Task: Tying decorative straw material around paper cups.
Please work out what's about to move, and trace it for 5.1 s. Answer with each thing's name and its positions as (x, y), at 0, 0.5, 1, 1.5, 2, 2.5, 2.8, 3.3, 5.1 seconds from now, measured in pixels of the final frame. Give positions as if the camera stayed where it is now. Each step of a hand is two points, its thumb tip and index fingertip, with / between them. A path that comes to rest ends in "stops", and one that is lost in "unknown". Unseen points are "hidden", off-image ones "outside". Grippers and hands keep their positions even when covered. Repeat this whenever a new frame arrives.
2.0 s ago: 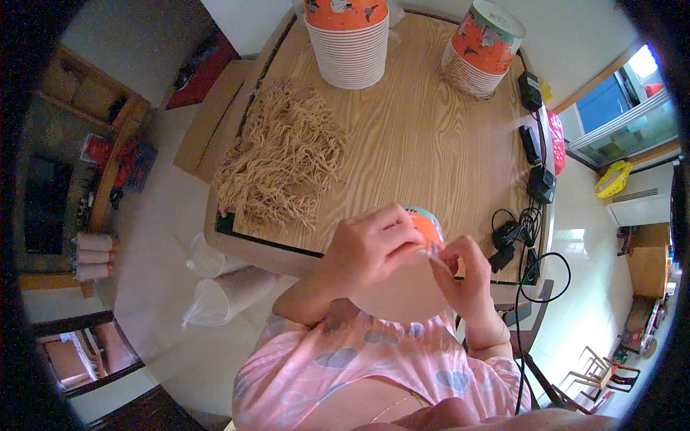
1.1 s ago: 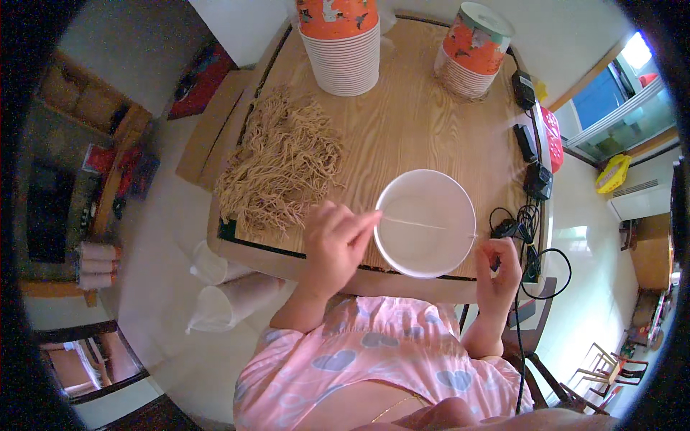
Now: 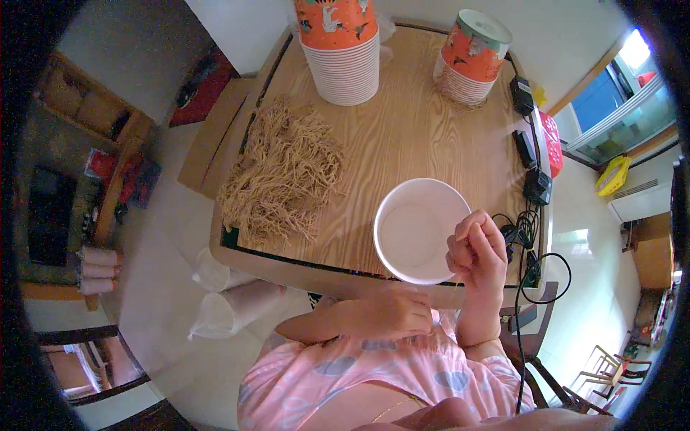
orange patterned paper cup: (423, 230) (423, 230) (423, 230) (423, 230) (423, 230) (423, 230) (417, 249) (420, 284) (426, 277)
strand of straw twine: (453, 264) (432, 275) (422, 280) (439, 278) (444, 276) (531, 273) (448, 279) (419, 288) (423, 308)
left hand: (419, 333)/(424, 328) (416, 293)/(423, 282) (421, 295)/(424, 288) (421, 313)/(426, 308) (416, 327)/(414, 319) (384, 234)/(372, 208) (377, 229)/(371, 216) (398, 259)/(401, 251) (411, 287)/(412, 279)
right hand: (476, 222)/(465, 237) (454, 264)/(448, 270) (431, 273)/(426, 280) (449, 257)/(459, 250) (452, 266)/(452, 249) (559, 277)/(547, 275) (448, 268)/(447, 271) (414, 280)/(412, 282) (419, 284)/(416, 272)

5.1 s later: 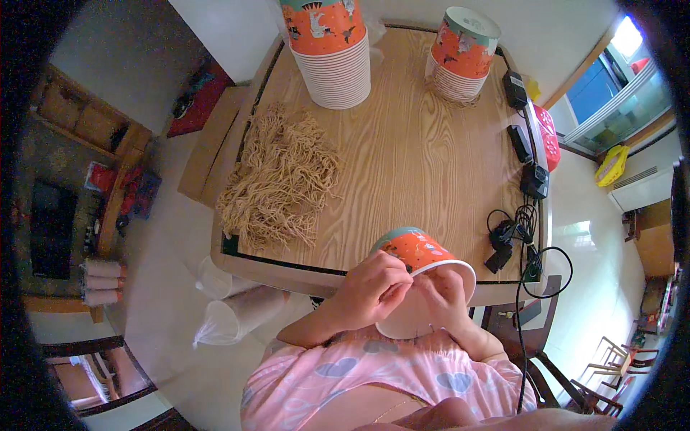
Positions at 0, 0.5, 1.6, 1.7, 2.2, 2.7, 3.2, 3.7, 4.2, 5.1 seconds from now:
orange patterned paper cup: (423, 276) (423, 278) (417, 275) (415, 272) (433, 263) (422, 270) (425, 288) (418, 277) (413, 281) (412, 290)
strand of straw twine: (423, 307) (430, 307) (438, 281) (440, 270) (413, 272) (384, 260) (401, 292) (402, 286) (387, 283) (384, 276)
left hand: (408, 287)/(409, 279) (408, 276)/(413, 255) (404, 235)/(404, 235) (401, 227)/(402, 228) (393, 225)/(398, 229) (388, 205)/(391, 207) (409, 254)/(404, 240) (405, 278)/(403, 271) (403, 264)/(398, 258) (404, 263)/(396, 256)
right hand: (418, 283)/(414, 272) (420, 269)/(412, 268) (432, 247)/(432, 235) (433, 240)/(436, 223) (398, 320)/(378, 295) (442, 225)/(443, 215) (447, 248)/(448, 241) (430, 253)/(423, 246) (416, 234)/(418, 236) (410, 241)/(410, 240)

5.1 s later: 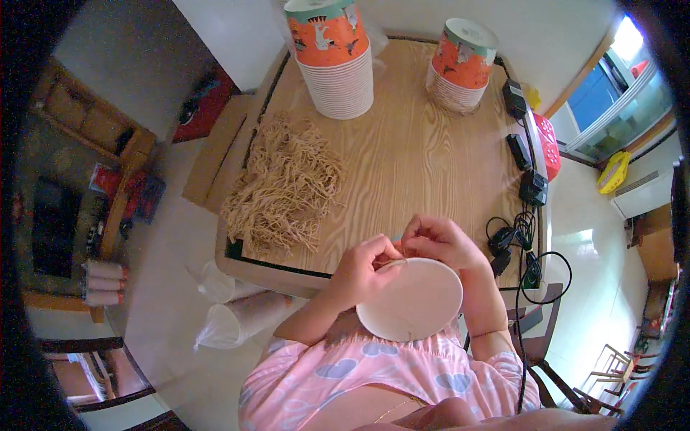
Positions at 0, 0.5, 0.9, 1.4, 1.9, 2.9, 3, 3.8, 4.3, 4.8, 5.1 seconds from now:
strand of straw twine: (383, 280) (372, 281) (374, 288) (380, 294) (385, 297) (373, 299) (376, 298) (379, 292) (373, 288) (363, 298) (371, 278)
left hand: (403, 267)/(395, 260) (411, 237)/(407, 242) (408, 238)/(402, 245) (409, 237)/(400, 244) (397, 252)/(387, 248) (399, 252)/(392, 251) (400, 251)/(392, 250) (405, 257)/(408, 248) (407, 252)/(407, 247) (397, 246)/(397, 241) (397, 247)/(400, 245)
right hand: (408, 246)/(408, 246) (414, 219)/(414, 216) (421, 225)/(418, 213) (416, 219)/(422, 229) (406, 229)/(411, 232) (404, 249)/(405, 254) (405, 248)/(406, 254) (411, 239)/(410, 242) (415, 239)/(415, 239) (408, 238)/(409, 242) (409, 243)/(411, 243)

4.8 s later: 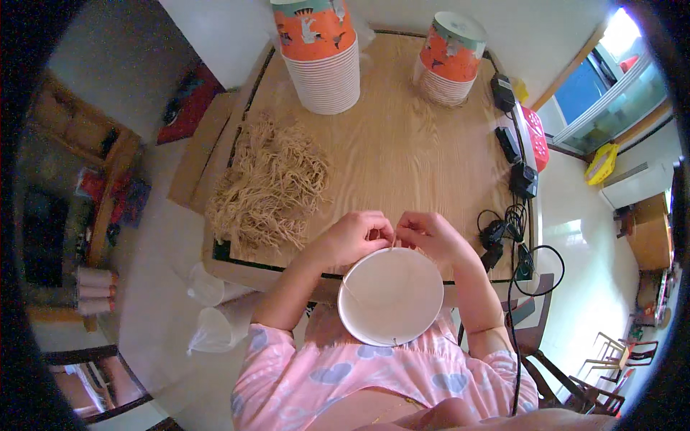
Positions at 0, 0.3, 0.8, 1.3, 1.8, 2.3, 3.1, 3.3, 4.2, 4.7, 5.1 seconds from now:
strand of straw twine: (356, 296) (364, 276) (363, 276) (369, 287) (375, 290) (375, 289) (375, 289) (375, 289) (379, 291) stops
right hand: (400, 234)/(400, 238) (401, 239)/(403, 239) (400, 244)/(408, 240) (394, 245)/(403, 239) (392, 235)/(397, 235) (405, 231)/(401, 224) (398, 240)/(394, 236) (395, 243)/(389, 238) (404, 240)/(406, 236) (399, 246)/(405, 241) (396, 249)/(400, 244)

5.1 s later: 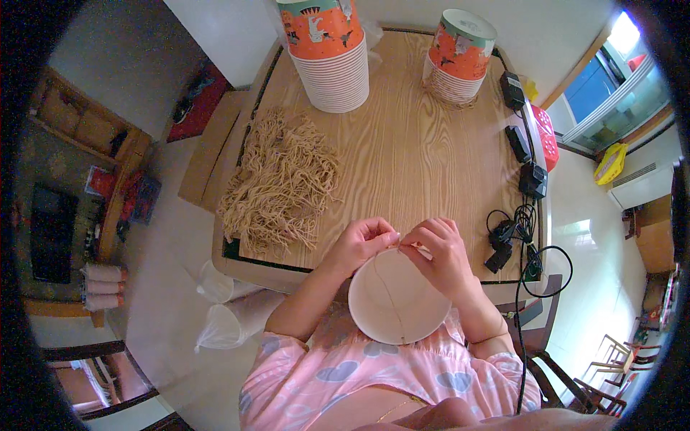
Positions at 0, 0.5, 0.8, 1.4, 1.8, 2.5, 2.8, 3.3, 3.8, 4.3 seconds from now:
left hand: (395, 236)/(395, 239) (395, 238)/(397, 239) (393, 238)/(394, 239) (395, 243)/(396, 239) (395, 231)/(398, 228) (391, 230)/(395, 225) (388, 224)/(390, 222) (385, 224)/(387, 223) (386, 224)/(387, 221) (395, 233)/(394, 232)
right hand: (405, 249)/(410, 244) (406, 246)/(413, 239) (405, 245)/(414, 238) (403, 241)/(407, 235) (409, 227)/(409, 225) (403, 230)/(403, 226) (405, 230)/(406, 226) (403, 233)/(404, 233) (398, 235)/(400, 235) (397, 242)/(398, 227)

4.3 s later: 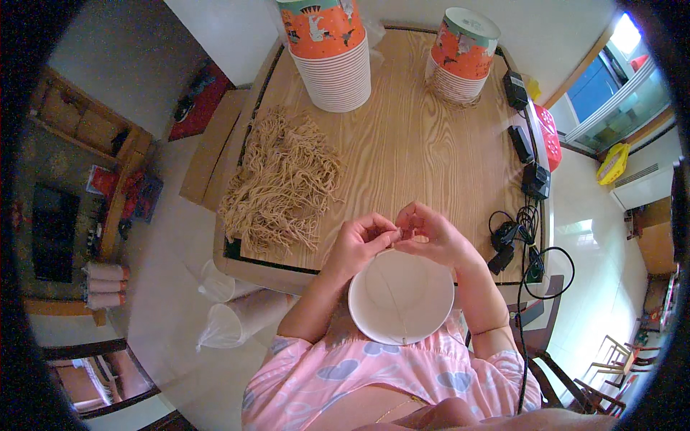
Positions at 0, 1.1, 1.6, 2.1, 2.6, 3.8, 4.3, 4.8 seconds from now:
orange patterned paper cup: (401, 295) (406, 303) (409, 300) (410, 293) stops
left hand: (396, 235)/(395, 233) (394, 243)/(391, 238) (400, 255)/(398, 239) (393, 236)/(391, 227) stops
right hand: (398, 244)/(399, 229) (404, 247)/(408, 249) (409, 249)/(407, 245) (406, 237)/(405, 234) (407, 231)/(404, 230) (407, 232)/(408, 237) (408, 232)/(409, 235) (406, 231)/(403, 234)

